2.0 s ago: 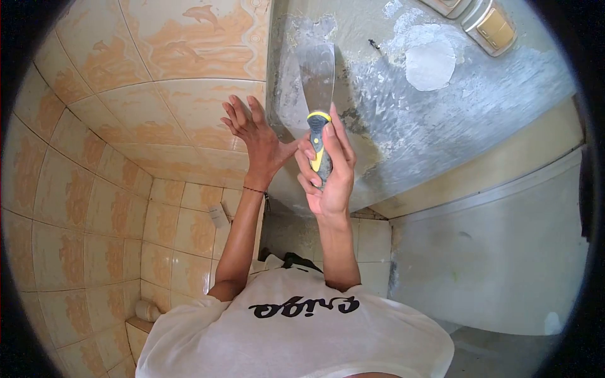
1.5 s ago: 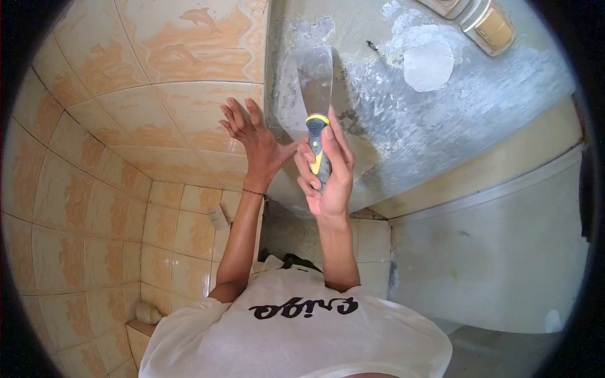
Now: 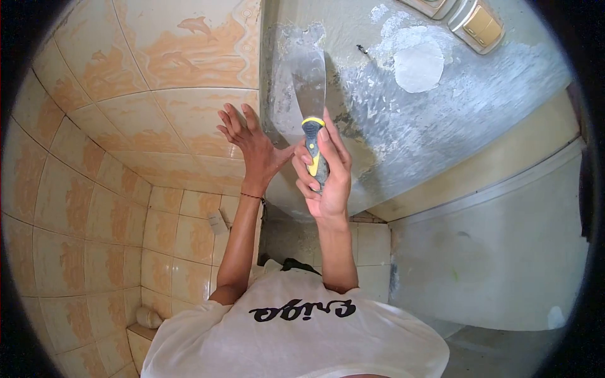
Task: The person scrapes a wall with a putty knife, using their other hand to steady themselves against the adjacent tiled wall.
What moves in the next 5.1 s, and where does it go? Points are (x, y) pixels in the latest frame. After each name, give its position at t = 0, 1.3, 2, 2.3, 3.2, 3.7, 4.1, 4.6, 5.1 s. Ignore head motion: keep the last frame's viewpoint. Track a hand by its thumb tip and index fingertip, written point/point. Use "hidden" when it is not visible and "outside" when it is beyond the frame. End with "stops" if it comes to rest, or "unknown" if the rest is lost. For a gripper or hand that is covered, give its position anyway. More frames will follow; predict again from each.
putty knife with gray and yellow handle: (312, 118) (309, 120) (308, 119) (310, 119) (313, 101) (311, 102) (307, 98) (309, 102) (310, 102)
right hand: (326, 131)/(316, 105) (321, 133)/(313, 106) (320, 132)/(314, 108) (322, 129)/(311, 106) (314, 121)/(309, 93) (311, 123)/(307, 97) (303, 119)/(300, 91) (305, 123)/(305, 96) (306, 123)/(306, 97)

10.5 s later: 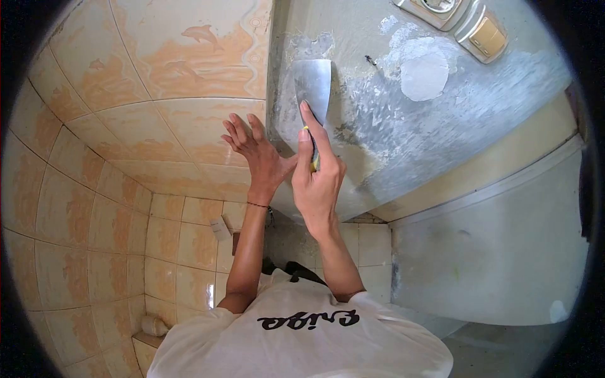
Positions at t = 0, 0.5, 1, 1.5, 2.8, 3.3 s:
putty knife with gray and yellow handle: (313, 113) (310, 112) (310, 113) (314, 99) (341, 121) (336, 127)
right hand: (306, 133)/(306, 109) (303, 134)/(304, 105) (303, 134)/(303, 106) (306, 120)/(306, 94) (341, 141)/(327, 142) (333, 146)/(351, 106)

